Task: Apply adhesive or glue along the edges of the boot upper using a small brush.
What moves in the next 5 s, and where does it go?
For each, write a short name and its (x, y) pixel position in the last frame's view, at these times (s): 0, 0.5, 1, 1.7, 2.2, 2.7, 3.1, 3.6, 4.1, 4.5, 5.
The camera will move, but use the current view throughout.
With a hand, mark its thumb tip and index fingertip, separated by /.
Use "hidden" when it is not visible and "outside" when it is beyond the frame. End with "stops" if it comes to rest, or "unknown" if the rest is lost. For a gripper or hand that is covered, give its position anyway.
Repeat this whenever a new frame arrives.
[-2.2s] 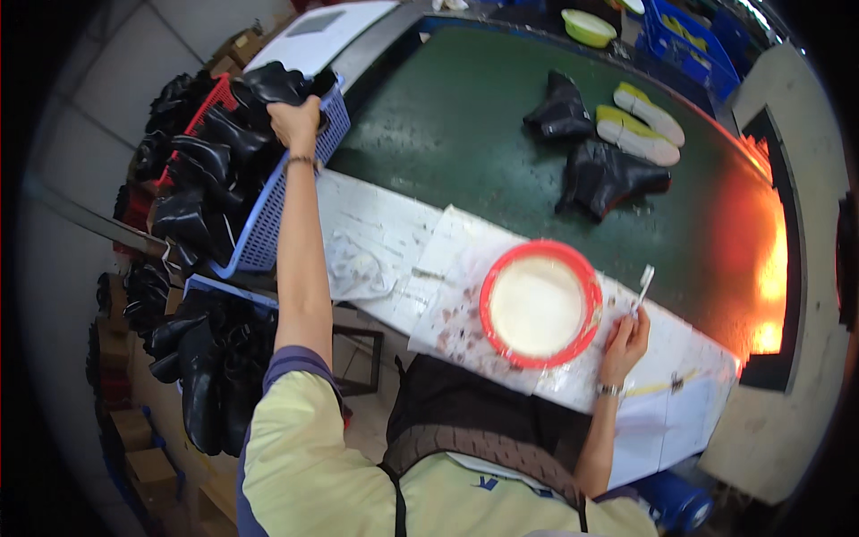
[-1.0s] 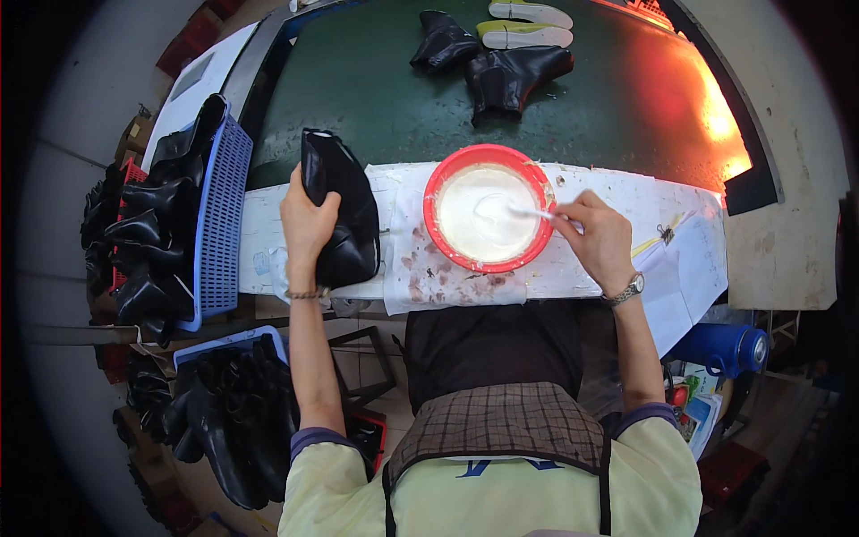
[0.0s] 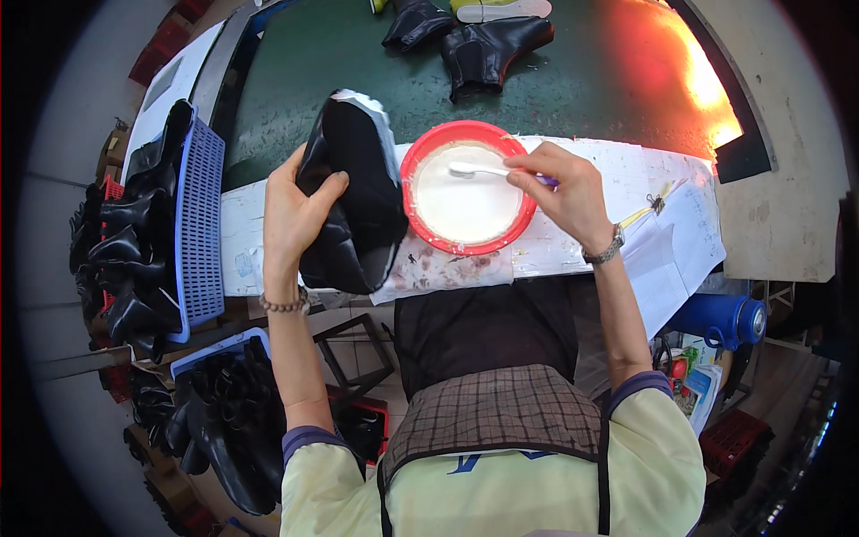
white and purple toothbrush: (499, 172) (527, 181) (501, 172) (492, 217) (511, 149) (510, 167) (515, 177) (534, 112) (532, 54) (530, 92) (507, 169)
black boot upper: (352, 195) (350, 193) (394, 173) (386, 119) (402, 179) (358, 223) (344, 217) (383, 196) (402, 172) (369, 200) (406, 241)
left hand: (351, 179)/(343, 157) (359, 266)/(321, 187) (375, 249)/(343, 183) (380, 182)/(332, 139) (374, 246)/(348, 205) (315, 280)/(316, 253) (287, 269)/(301, 253) (345, 261)/(344, 221) (393, 254)/(347, 196) (348, 276)/(333, 244) (343, 291)/(340, 286)
right hand: (517, 181)/(516, 171) (545, 186)/(548, 183) (518, 177)/(518, 168) (514, 219)/(511, 203) (527, 156)/(529, 147) (530, 168)/(529, 161) (530, 181)/(529, 166) (542, 134)/(537, 119) (440, 177)/(538, 55) (509, 135)/(537, 103) (522, 175)/(520, 158)

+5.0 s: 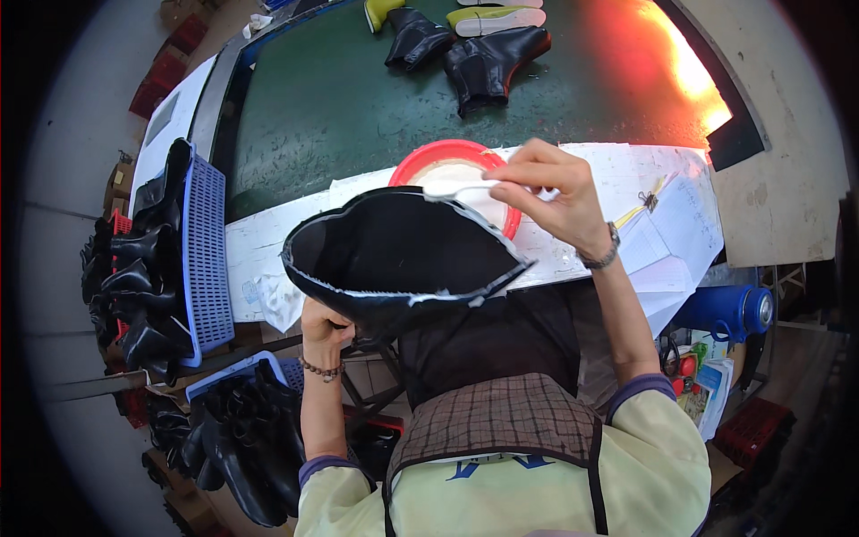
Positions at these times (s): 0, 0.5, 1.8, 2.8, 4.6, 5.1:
white and purple toothbrush: (483, 185) (480, 179) (565, 139) (567, 148) (387, 293) (525, 182)
black boot upper: (396, 262) (443, 271) (331, 96) (372, 47) stops
black ankle boot piece: (417, 39) (417, 39) (417, 39) (434, 31) (428, 7) (428, 7)
stained white rag: (278, 301) (278, 301) (278, 301) (278, 301) (331, 262) (311, 205)
left hand: (340, 312)/(338, 308) (371, 324)/(386, 258) (330, 139)/(330, 136) (430, 71)/(419, 46) (293, 234)/(299, 238) (292, 194)/(292, 187)
right hand: (499, 190)/(495, 173) (499, 182)/(492, 165) (561, 154)/(556, 156) (559, 169)/(560, 162) (378, 281)/(383, 300) (528, 191)/(528, 184)

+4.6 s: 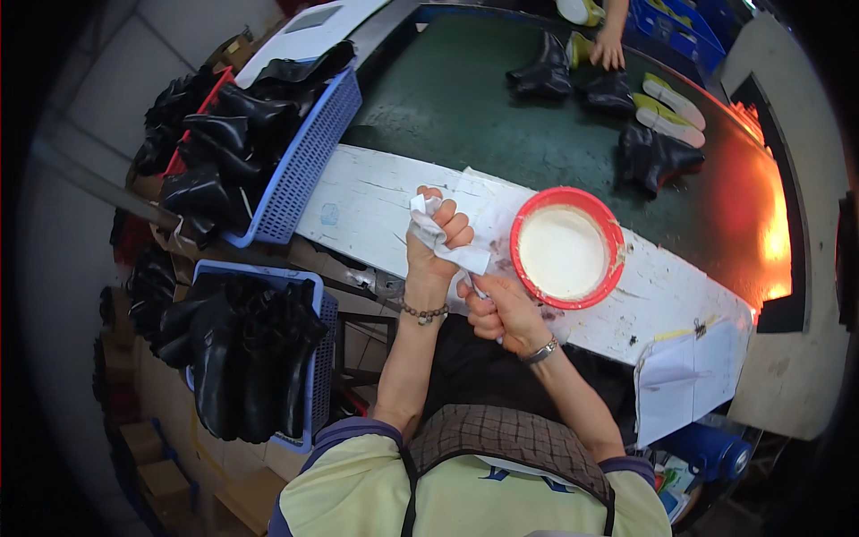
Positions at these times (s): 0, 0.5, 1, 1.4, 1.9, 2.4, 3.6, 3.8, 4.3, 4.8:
white and purple toothbrush: (476, 289) (625, 259) (657, 225) (665, 249) (616, 247) (603, 264) (574, 254) (596, 244) (611, 256) (599, 252)
black boot upper: (204, 199) (204, 199) (198, 190) (194, 182) (397, 209) (451, 208) (472, 238) (456, 214) (462, 226) (504, 218)
stained white rag: (443, 235) (438, 177) (481, 180) stops
left hand: (415, 191)/(424, 197) (428, 156)/(428, 151) (235, 196)/(185, 183) (159, 211)/(152, 194) (402, 148)/(420, 153) (488, 227)/(445, 148) (465, 204)/(458, 202) (450, 195)/(436, 170) (431, 281)/(441, 209) (457, 280)/(470, 223)
right hand: (475, 274)/(469, 293) (626, 268)/(625, 262) (621, 248)/(663, 239) (640, 274)/(671, 263) (629, 264)/(629, 252) (613, 269)/(610, 261) (586, 262)/(590, 249) (605, 255)/(607, 250) (622, 266)/(625, 263) (611, 262)/(614, 253)

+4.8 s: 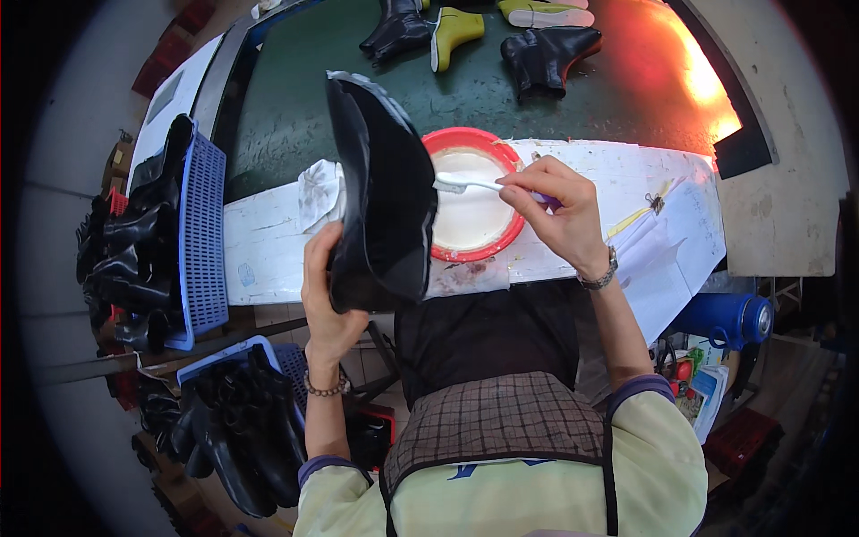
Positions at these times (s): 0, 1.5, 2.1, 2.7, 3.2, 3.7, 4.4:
white and purple toothbrush: (491, 187) (503, 174) (479, 149) (421, 186) (518, 154) (478, 90) (577, 139)
black boot upper: (383, 199) (310, 206) (373, 244) (464, 285) (366, 233) (375, 215) (400, 73)
left hand: (365, 283)/(339, 229) (297, 294)/(287, 255) (316, 331)/(304, 254) (377, 335)/(408, 283) (335, 317)/(337, 263) (345, 306)/(359, 257) (396, 116)/(381, 109)
right hand: (510, 190)/(510, 179) (516, 173)/(518, 167) (503, 150)/(498, 137) (448, 179)/(437, 163) (525, 159)/(520, 145) (455, 160)/(474, 101) (549, 184)/(576, 141)

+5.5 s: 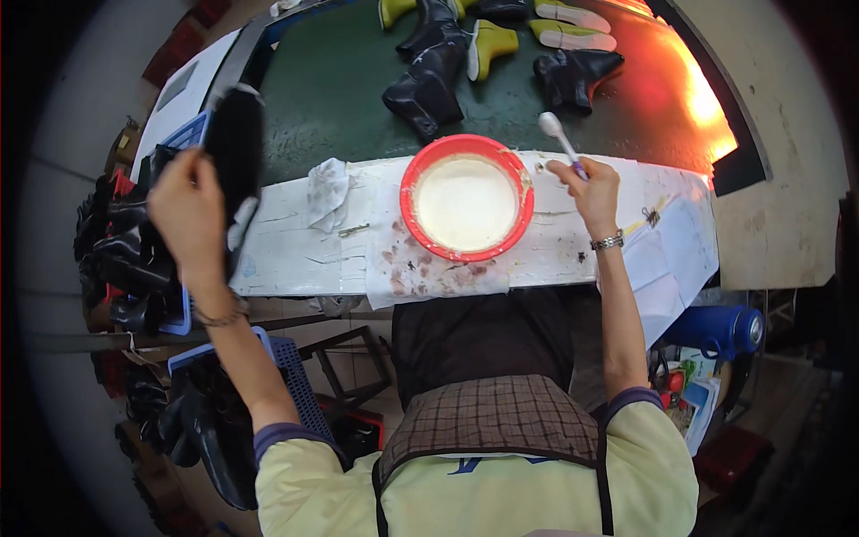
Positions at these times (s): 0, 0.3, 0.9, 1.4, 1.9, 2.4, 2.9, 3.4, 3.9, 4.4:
white and purple toothbrush: (565, 145) (510, 175) (518, 176) (523, 174) (487, 192) (388, 188) (426, 180) (509, 186) (511, 165) (498, 225)
black boot upper: (231, 168) (358, 223) (351, 220) (358, 251) (377, 257) (375, 160) (368, 179) (407, 195) (408, 177) (384, 129)
left hand: (199, 155)/(194, 147) (382, 228)/(344, 173) (393, 219)/(349, 156) (376, 218)/(375, 209) (394, 213)/(391, 212) (359, 102)/(326, 89) (393, 248)/(303, 167) (415, 289)/(350, 188) (433, 280)/(342, 178) (404, 212)/(338, 136)
right hand: (556, 161)/(567, 172) (524, 183)/(524, 172) (534, 187)/(533, 178) (538, 185)/(539, 171) (503, 195)/(502, 179) (390, 227)/(397, 207) (437, 204)/(438, 172) (525, 188)/(528, 177) (528, 173)/(529, 156) (516, 228)/(516, 213)

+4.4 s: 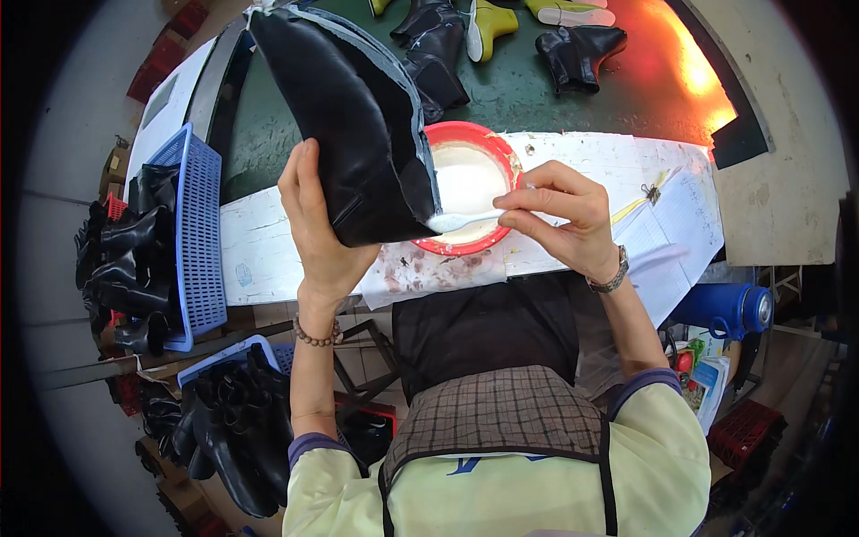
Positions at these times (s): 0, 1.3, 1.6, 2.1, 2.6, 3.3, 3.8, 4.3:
white and purple toothbrush: (486, 216) (507, 173) (466, 156) (451, 156) (485, 164) (393, 192) (402, 121) (562, 126)
black boot upper: (356, 128) hidden (348, 247) (380, 255) (378, 252) (447, 280) (377, 232) (327, 93)
right hand: (506, 218)/(504, 202) (519, 172)/(521, 165) (494, 162)/(493, 145) (479, 160)/(473, 145) (501, 167)/(498, 154) (429, 179)/(420, 163) (416, 208)/(409, 124) (538, 160)/(569, 135)

